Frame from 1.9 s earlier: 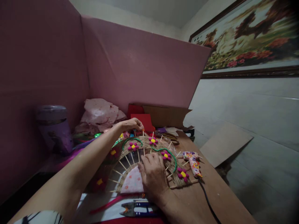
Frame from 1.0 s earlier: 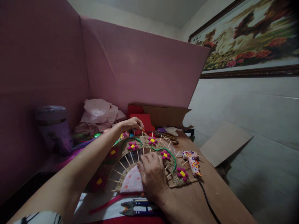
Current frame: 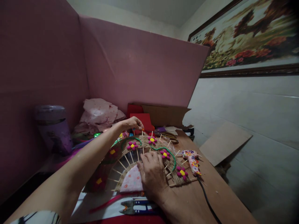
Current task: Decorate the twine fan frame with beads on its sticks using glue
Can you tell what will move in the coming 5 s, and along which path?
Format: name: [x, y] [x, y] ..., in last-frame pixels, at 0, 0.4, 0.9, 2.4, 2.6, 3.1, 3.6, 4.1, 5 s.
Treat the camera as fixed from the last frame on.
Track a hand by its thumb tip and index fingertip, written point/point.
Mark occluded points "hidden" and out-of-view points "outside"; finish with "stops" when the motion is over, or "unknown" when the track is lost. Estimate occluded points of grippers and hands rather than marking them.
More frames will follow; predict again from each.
twine fan frame with flowers: [143, 159] [143, 158] [143, 158] [144, 159] [144, 159] [144, 159] [144, 159] [144, 162] [139, 168]
left hand: [141, 130]/[143, 129] [142, 130]/[143, 129] [142, 129]/[142, 129] [142, 129]/[142, 129] [142, 129]/[142, 129] [142, 129]/[142, 129] [141, 128]/[143, 128] [144, 125]/[141, 128] [148, 178]/[144, 183]
right hand: [139, 162]/[139, 158] [139, 162]/[139, 157] [139, 162]/[139, 157] [139, 162]/[140, 157] [139, 162]/[140, 157] [139, 162]/[139, 157] [139, 162]/[140, 156] [145, 159]/[144, 159] [151, 154]/[151, 157]

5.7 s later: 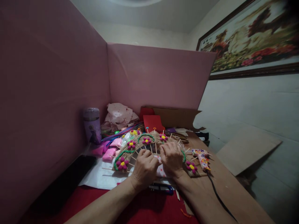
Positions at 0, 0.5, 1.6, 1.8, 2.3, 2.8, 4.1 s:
twine fan frame with flowers: [152, 156] [152, 154] [151, 155] [150, 154] [145, 151] [143, 151] [143, 152]
left hand: [159, 162]/[157, 166] [158, 162]/[159, 160] [161, 176]/[161, 160] [159, 175]/[159, 159] [150, 175]/[156, 151] [152, 172]/[155, 150] [155, 175]/[157, 153]

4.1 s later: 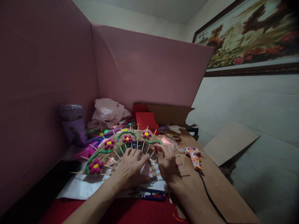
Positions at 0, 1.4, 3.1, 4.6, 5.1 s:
red pipe cleaner: [99, 195] [99, 195] [99, 195] [118, 181] [154, 146]
left hand: [147, 179]/[150, 156] [148, 177]/[148, 157] [145, 161]/[147, 160] [108, 132]/[113, 137] [145, 154]/[147, 163]
right hand: [159, 148]/[154, 147] [171, 148]/[168, 154] [103, 218]/[114, 221] [129, 179]/[129, 184] [151, 147]/[152, 149]

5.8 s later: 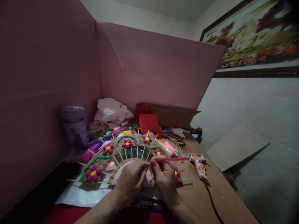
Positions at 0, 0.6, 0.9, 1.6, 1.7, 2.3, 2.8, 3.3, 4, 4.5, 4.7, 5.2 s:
red pipe cleaner: [168, 160] [169, 164] [164, 187] [169, 159] [169, 158] [145, 163] stops
left hand: [147, 168]/[150, 170] [144, 168]/[148, 171] [143, 165]/[145, 169] [149, 164]/[150, 170] [149, 165]/[150, 170] [145, 162]/[146, 166] [147, 164]/[148, 169] [145, 161]/[145, 166] stops
right hand: [152, 161]/[151, 163] [151, 164]/[150, 166] [148, 170]/[144, 170] [152, 164]/[151, 165] [152, 163]/[151, 166] [150, 170]/[144, 163] [153, 167]/[147, 164] [152, 168]/[146, 165] [150, 169]/[144, 167] stops

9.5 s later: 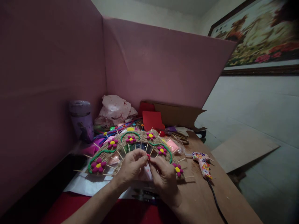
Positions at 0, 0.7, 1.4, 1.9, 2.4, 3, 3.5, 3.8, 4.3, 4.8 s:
left hand: [149, 156]/[146, 159] [151, 158]/[148, 161] [149, 158]/[149, 160] [150, 160]/[149, 162] [149, 160]/[151, 163] [149, 161]/[149, 163] [151, 159]/[146, 161] [151, 158]/[146, 161] [148, 163]/[148, 166] [153, 159]/[149, 161]
right hand: [151, 163]/[147, 163] [150, 161]/[150, 167] [150, 160]/[149, 166] [150, 161]/[151, 168] [151, 162]/[152, 169] [153, 162]/[150, 166] [154, 159]/[153, 164] [154, 158]/[154, 163] [152, 166]/[150, 170] [152, 159]/[153, 165]

